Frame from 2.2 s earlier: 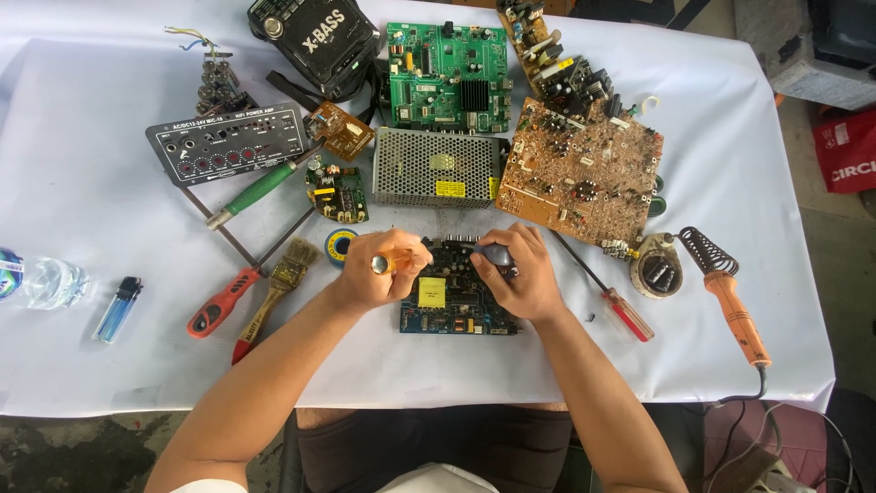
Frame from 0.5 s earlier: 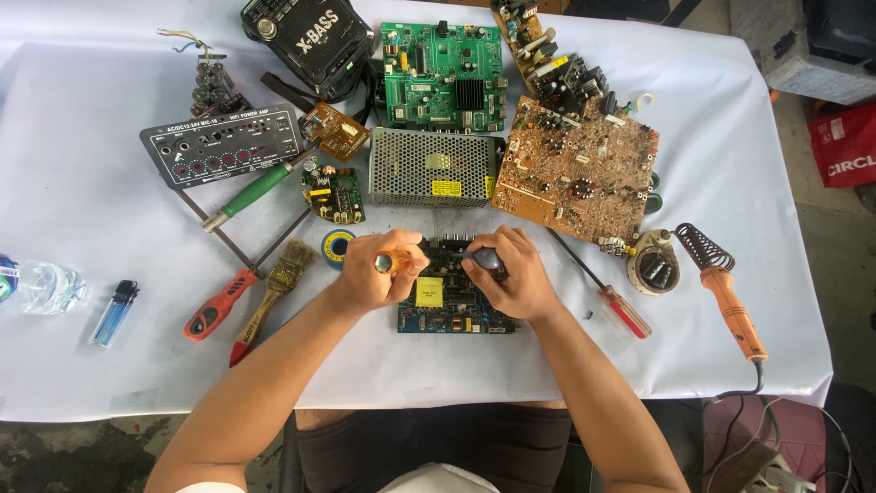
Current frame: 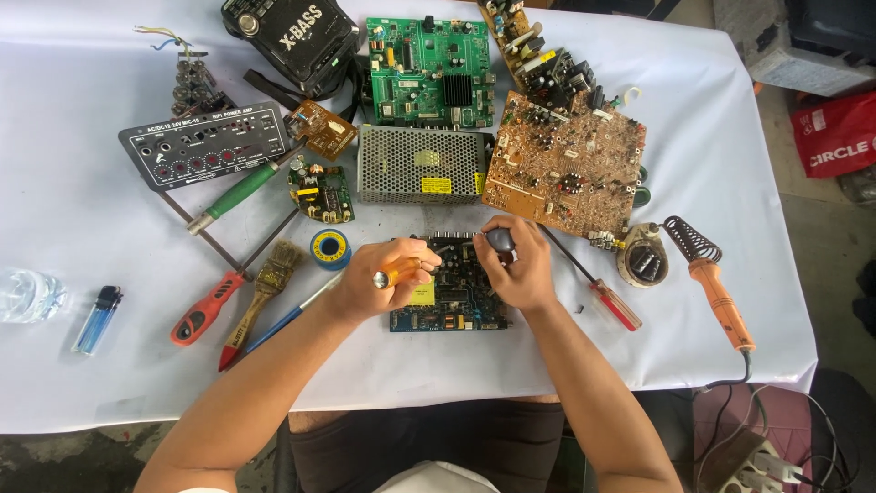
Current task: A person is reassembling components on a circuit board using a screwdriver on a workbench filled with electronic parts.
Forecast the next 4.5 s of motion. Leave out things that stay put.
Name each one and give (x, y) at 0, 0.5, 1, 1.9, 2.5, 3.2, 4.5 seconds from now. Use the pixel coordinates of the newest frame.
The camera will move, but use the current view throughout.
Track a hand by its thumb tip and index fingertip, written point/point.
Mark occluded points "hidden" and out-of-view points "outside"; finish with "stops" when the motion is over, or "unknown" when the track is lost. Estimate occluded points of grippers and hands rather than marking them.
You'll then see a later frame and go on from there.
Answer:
orange-handled screwdriver: (400, 271) (398, 277) (414, 276) (413, 271) (417, 273) (425, 285) (426, 291)
left hand: (427, 271)/(422, 249) (423, 283)/(435, 256) (441, 283)/(441, 265) (438, 278)/(438, 257) (438, 280)/(439, 254) (447, 298)/(452, 267) (450, 305)/(455, 268)
right hand: (480, 237)/(485, 234) (499, 231)/(499, 228) (490, 233)/(493, 232) (484, 239)/(486, 237) (485, 240)/(489, 239) (492, 244)/(494, 241) (495, 252)/(498, 251)

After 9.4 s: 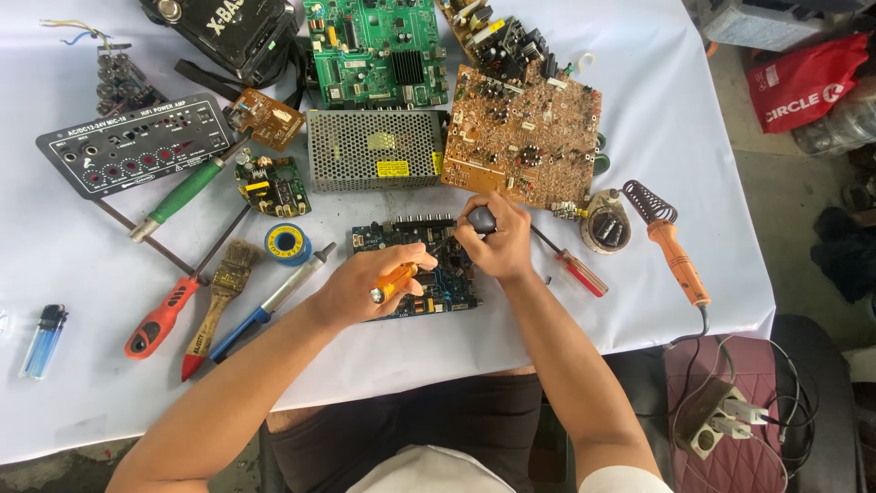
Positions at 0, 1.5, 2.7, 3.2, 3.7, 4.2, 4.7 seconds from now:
orange-handled screwdriver: (398, 279) (391, 274) (389, 273) (375, 274) (385, 272) stops
left hand: (423, 287)/(427, 249) (415, 283)/(420, 242) (414, 283)/(416, 238) (397, 284)/(397, 241) (407, 278)/(408, 239) (402, 279)/(407, 240) (407, 286)/(410, 246)

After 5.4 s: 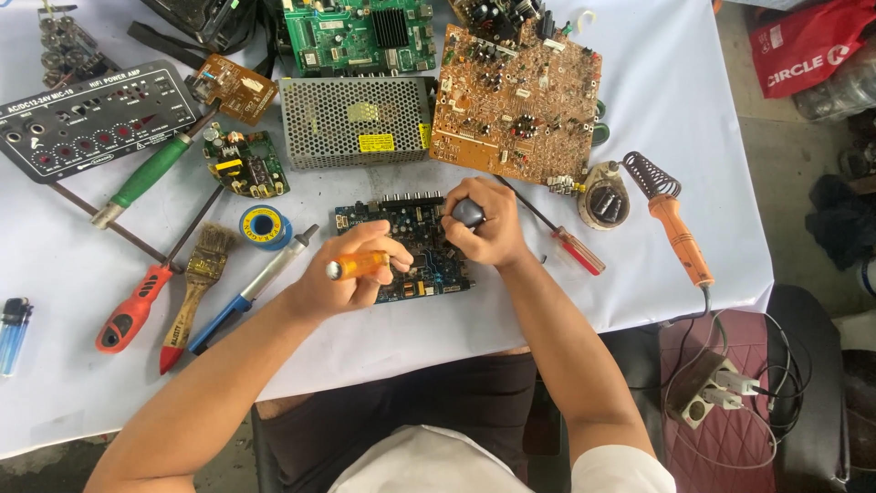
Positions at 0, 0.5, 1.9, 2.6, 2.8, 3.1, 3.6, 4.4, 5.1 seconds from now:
orange-handled screwdriver: (364, 264) (344, 250) (337, 247) (347, 249) stops
dark gray-handled screwdriver: (467, 214) (452, 220) (450, 219) (444, 220) (446, 220) (455, 216) (445, 221) stops
left hand: (388, 273)/(387, 221) (373, 258)/(367, 210) (366, 250)/(356, 203) (372, 250)/(366, 204) stops
right hand: (445, 221)/(449, 217) (431, 227)/(434, 224) (426, 221)/(430, 218) (423, 225)/(424, 223) (425, 223)/(426, 221) (431, 216)/(435, 214) (424, 226)/(425, 223) stops

